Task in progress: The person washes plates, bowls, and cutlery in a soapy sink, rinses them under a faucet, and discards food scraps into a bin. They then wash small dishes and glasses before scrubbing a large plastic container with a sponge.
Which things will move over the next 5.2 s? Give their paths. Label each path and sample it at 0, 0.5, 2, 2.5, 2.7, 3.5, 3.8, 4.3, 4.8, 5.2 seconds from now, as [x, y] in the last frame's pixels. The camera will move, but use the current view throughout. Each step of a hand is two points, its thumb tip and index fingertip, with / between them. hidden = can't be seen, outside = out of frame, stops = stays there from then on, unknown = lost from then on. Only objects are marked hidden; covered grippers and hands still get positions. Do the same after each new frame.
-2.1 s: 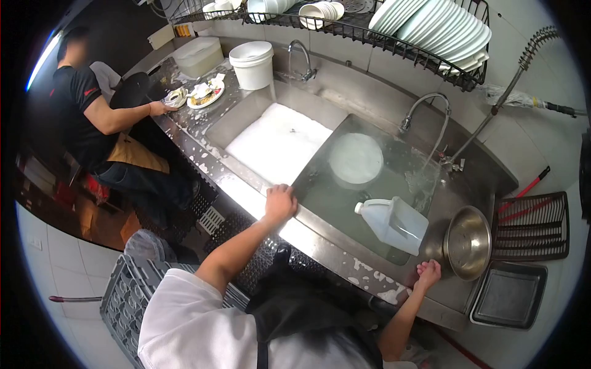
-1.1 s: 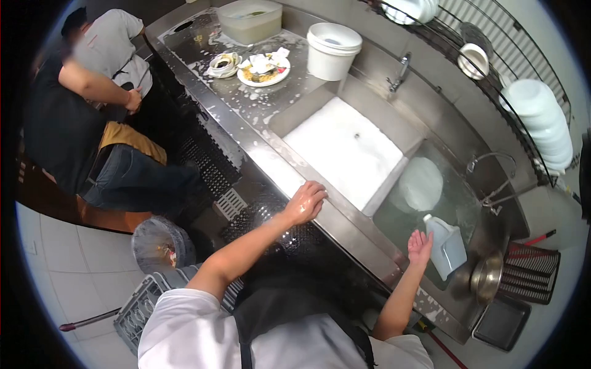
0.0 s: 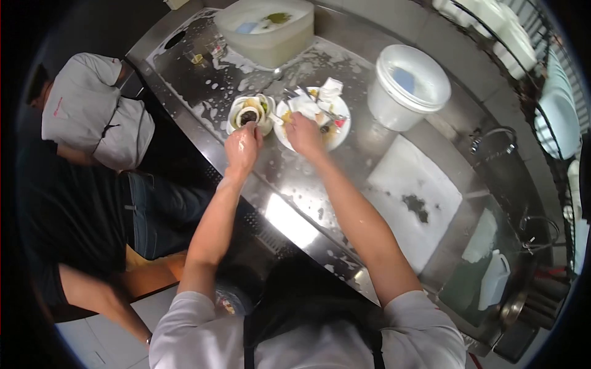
small white cup with cream sauce: hidden [251, 96] [460, 138] [482, 135] [484, 128] [456, 200] [437, 185] [408, 88] hidden hidden
bunch of metal cutlery: [323, 118] [323, 118] [323, 118] [323, 118] [323, 118] [323, 118] [323, 118] [323, 118] [308, 118] [314, 115]
crumpled white napkin: [331, 89] [331, 89] [331, 89] [331, 89] [334, 94] [288, 60] [263, 83] hidden hidden hidden
left hand: [257, 130]/[254, 131] [240, 107]/[241, 102] [305, 115]/[312, 107] [323, 92]/[330, 79] [334, 98]/[336, 88] [295, 66]/[291, 61] [263, 92]/[260, 85] [280, 91]/[289, 84] [285, 107]/[303, 97] [287, 108]/[297, 100]
right hand: [291, 125]/[296, 125] [273, 120]/[276, 120] [452, 149]/[447, 146] [473, 143]/[473, 146] [475, 136]/[482, 144] [450, 196]/[449, 192] [437, 185]/[435, 185] [420, 92]/[421, 89] [325, 116]/[320, 113] [341, 117]/[341, 115]

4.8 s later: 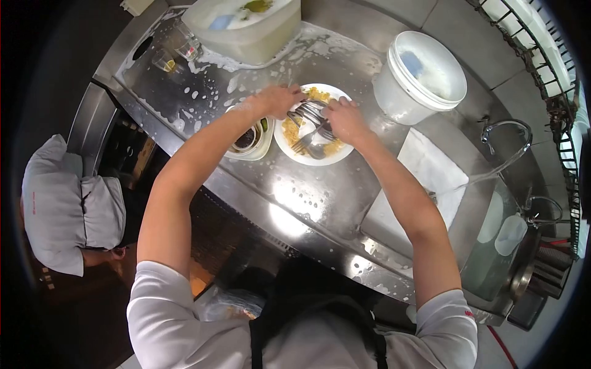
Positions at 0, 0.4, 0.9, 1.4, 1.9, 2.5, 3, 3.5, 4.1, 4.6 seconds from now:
bunch of metal cutlery: [311, 120] [318, 116] [308, 105] [291, 103] [275, 97] [371, 179] [424, 217] [422, 208] [410, 233] [422, 218]
crumpled white napkin: hidden hidden hidden [265, 102] [240, 123] [319, 210] [366, 258] stops
left hand: [284, 113]/[304, 98] [287, 113]/[297, 101] [275, 105]/[282, 97] [258, 116]/[256, 112] [251, 139]/[251, 137] [366, 232]/[358, 214] [366, 252]/[367, 246] [359, 251]/[362, 245] [361, 253]/[367, 244] [359, 255]/[363, 247]
right hand: [334, 120]/[328, 115] [354, 121]/[354, 118] [319, 125]/[327, 118] [345, 116]/[350, 115] [317, 142]/[325, 140] [362, 199]/[358, 200] [419, 215]/[420, 219] [418, 208]/[417, 211] [409, 232]/[408, 233] [422, 222]/[423, 225]

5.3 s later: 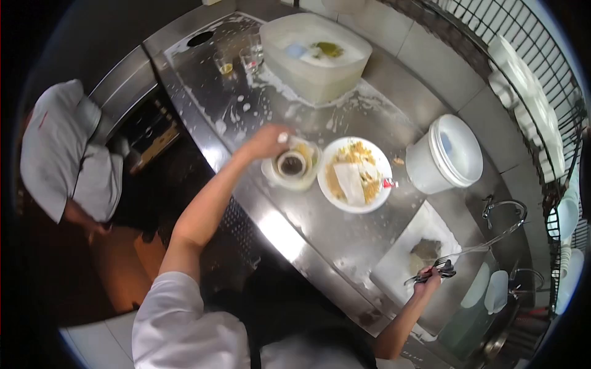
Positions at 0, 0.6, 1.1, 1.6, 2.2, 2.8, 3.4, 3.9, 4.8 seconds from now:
small ramekin with dark sauce: [291, 165] [291, 165] [291, 165] [292, 166] [318, 201] [336, 220] [336, 220] [342, 229] [435, 257]
small white sauce dish: hidden hidden [324, 124] [338, 224] [337, 221] [361, 197] [391, 184] [438, 257] [435, 260]
bunch of metal cutlery: [434, 273] [328, 47] hidden hidden hidden hidden hidden hidden hidden
crumpled white napkin: [283, 137] [299, 141] [317, 111] [289, 148] [307, 185] [307, 199] [358, 169] [362, 181] hidden
left hand: [287, 146]/[295, 132] [293, 143]/[296, 133] [320, 119]/[320, 120] [290, 159]/[287, 147] [312, 193]/[307, 183] [312, 203]/[313, 197] [357, 172]/[356, 153] [344, 244]/[354, 221] [437, 259]/[441, 251]
right hand: [434, 264]/[433, 263] [339, 43]/[340, 44] [334, 120]/[332, 121] [347, 220]/[349, 216] [320, 150]/[322, 148] [371, 198]/[369, 199] [392, 193]/[402, 189] [439, 255]/[436, 251] [445, 256]/[441, 249]

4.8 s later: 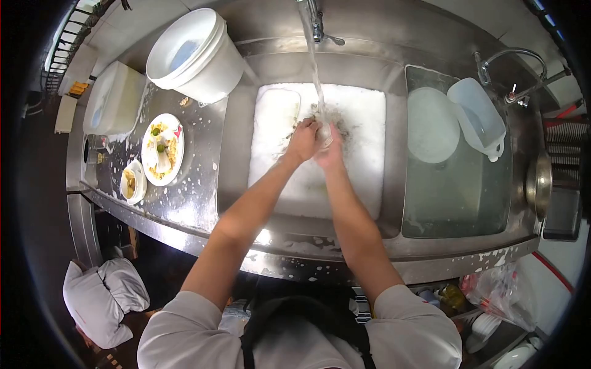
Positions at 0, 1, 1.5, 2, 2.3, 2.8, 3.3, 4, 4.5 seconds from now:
small ramekin with dark sauce: [319, 135] [317, 133] [321, 134] [326, 137] [324, 135] [318, 134] [290, 138] [233, 86] hidden
small white sauce dish: [324, 137] [319, 136] [324, 136] [329, 140] [326, 138] [320, 136] [294, 139] [223, 92] hidden
left hand: [317, 136]/[317, 122] [314, 117]/[324, 122] [319, 119]/[321, 122] [326, 115]/[318, 120] [317, 115]/[314, 120] [314, 120]/[324, 123] [291, 131]/[292, 139] [135, 181]/[128, 178] [133, 182]/[133, 180]
right hand: [334, 123]/[320, 120] [324, 118]/[323, 120] [327, 117]/[318, 120] [334, 120]/[322, 122] [330, 122]/[322, 124] [322, 110]/[325, 116] [290, 125]/[283, 130] [229, 85]/[241, 71] [168, 69]/[172, 63]

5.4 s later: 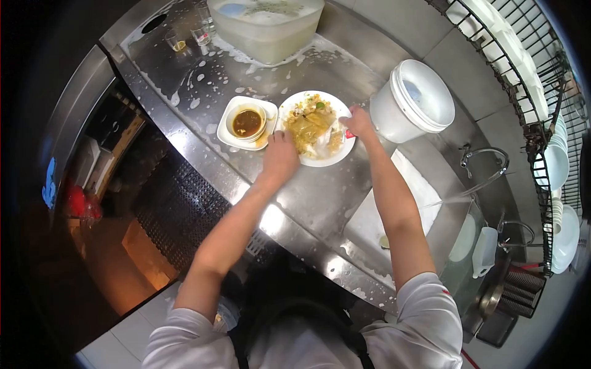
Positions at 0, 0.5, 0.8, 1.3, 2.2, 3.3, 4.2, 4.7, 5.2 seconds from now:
round white plate with food scraps: [316, 127] [333, 143] [340, 175] [223, 285] [230, 272] [327, 142] [422, 217] [413, 210] hidden
round white plate: hidden [311, 134] [311, 134] [311, 134] [311, 134] [332, 153] [427, 223] [416, 214] hidden
square white dish: [248, 125] [248, 125] [248, 125] [248, 125] [248, 125] [243, 122] [251, 118] [246, 129] [319, 175]
white bowl with brown-yellow sauce: [247, 123] [247, 123] [247, 123] [247, 123] [247, 123] [248, 120] [361, 127] stops
left hand: [291, 150]/[288, 133] [296, 162]/[295, 143] [363, 212]/[362, 192] [247, 303]/[230, 294] [186, 297]/[186, 294] [234, 118]/[228, 115] [263, 103]/[251, 96] [248, 144]/[246, 142] [339, 183]/[336, 176]
right hand: [343, 120]/[350, 111] [362, 144]/[357, 136] [373, 179]/[370, 165] [235, 285]/[230, 274] [253, 274]/[254, 265] [358, 157]/[360, 157] [429, 227]/[427, 226] [413, 219]/[410, 215] [393, 237]/[394, 234]

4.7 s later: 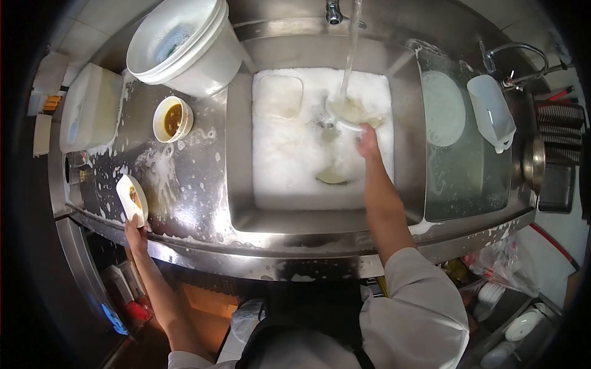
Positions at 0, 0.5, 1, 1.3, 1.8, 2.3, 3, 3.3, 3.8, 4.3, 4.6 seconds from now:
square white dish: [132, 200] [170, 200] [325, 105] [306, 104] [269, 94] [270, 105] [270, 105] [270, 105] [270, 105] [270, 105] hidden
white bowl with brown-yellow sauce: [173, 120] [173, 120] [173, 120] [173, 120] [194, 122] [339, 98] [264, 103] [191, 123] [184, 124] [184, 124] hidden
small clear drinking glass: hidden hidden hidden hidden hidden hidden hidden hidden hidden [65, 197] [70, 181]
left hand: [134, 215]/[135, 212] [164, 210]/[165, 201] [287, 117]/[278, 112] [200, 160]/[197, 153] [188, 133]/[196, 136] [188, 160]/[178, 151] [267, 190]/[270, 177] [235, 184]/[238, 175] [232, 217]/[220, 195] [110, 203]/[108, 197] [78, 170]/[78, 166]
right hand: [359, 125]/[356, 122] [353, 159]/[354, 154] [338, 115]/[333, 110] [325, 111]/[330, 105] [235, 115]/[242, 111] [348, 99]/[352, 97] [274, 101]/[280, 94] [206, 100]/[215, 99] [373, 20]/[369, 18] [102, 111]/[103, 102] [63, 147]/[63, 144]

